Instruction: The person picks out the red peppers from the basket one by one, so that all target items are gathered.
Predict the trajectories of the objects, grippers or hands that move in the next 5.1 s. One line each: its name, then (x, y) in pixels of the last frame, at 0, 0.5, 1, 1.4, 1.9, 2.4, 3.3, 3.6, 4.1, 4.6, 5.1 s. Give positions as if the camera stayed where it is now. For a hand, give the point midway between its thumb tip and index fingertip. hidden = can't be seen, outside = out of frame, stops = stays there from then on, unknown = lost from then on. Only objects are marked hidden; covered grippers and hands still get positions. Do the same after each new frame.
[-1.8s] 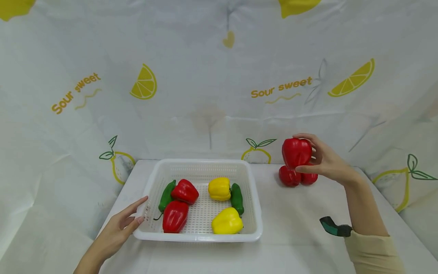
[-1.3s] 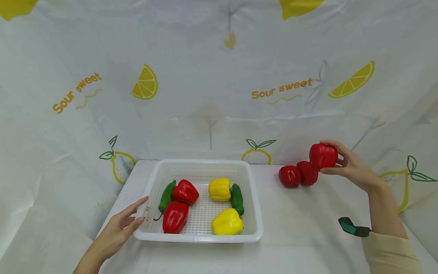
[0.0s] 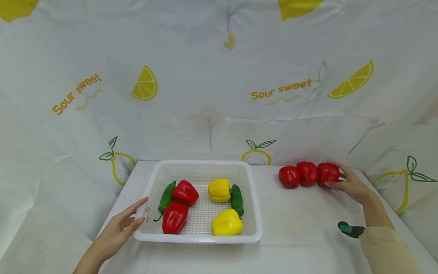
right hand: (331, 171) (333, 171) (338, 167) (341, 161) (319, 147) (289, 146) (231, 158) (213, 163) (192, 177) (190, 191) (189, 196)

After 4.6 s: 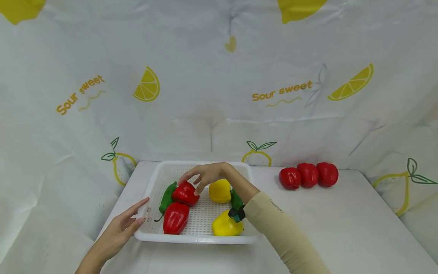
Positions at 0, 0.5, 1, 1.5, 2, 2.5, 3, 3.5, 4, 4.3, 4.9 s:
red bell pepper: (185, 193) (186, 195) (191, 196) (192, 197) (195, 181) (209, 167) (225, 161) (247, 158) (272, 161) (283, 169) (291, 184)
right hand: (190, 191) (189, 196) (194, 199) (194, 200) (197, 183) (213, 168) (231, 162) (254, 159) (280, 161) (291, 169) (298, 186)

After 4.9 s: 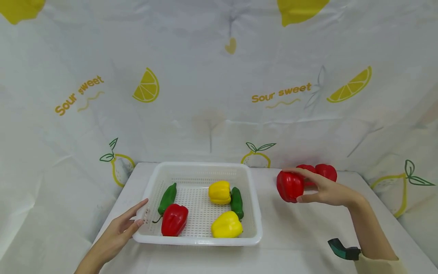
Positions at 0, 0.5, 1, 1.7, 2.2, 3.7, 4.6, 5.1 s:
red bell pepper: (290, 186) (296, 196) (297, 201) stops
right hand: (297, 188) (303, 196) (303, 202) (302, 201) (306, 196) (254, 182) (214, 182) (194, 191)

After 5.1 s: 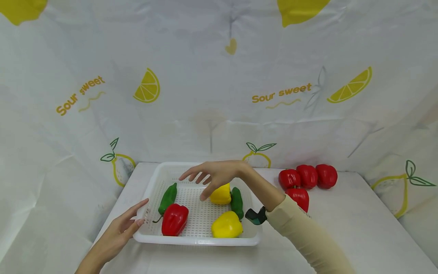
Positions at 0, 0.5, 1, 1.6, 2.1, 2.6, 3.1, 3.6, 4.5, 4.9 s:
long red bell pepper: (175, 220) (175, 220) (175, 220) (173, 220) (173, 219) (174, 212) (188, 192) (218, 173) (286, 171) (311, 178)
right hand: (194, 191) (180, 202) (179, 215) (179, 218) (178, 220) (176, 211) (190, 187) (222, 165) (294, 164) (315, 178)

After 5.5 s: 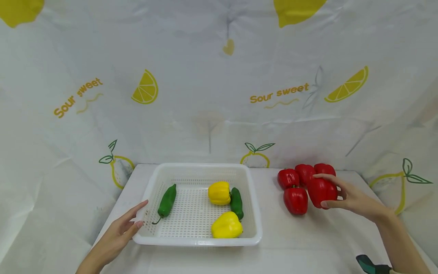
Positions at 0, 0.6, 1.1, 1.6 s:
right hand: (326, 192) (322, 198) stops

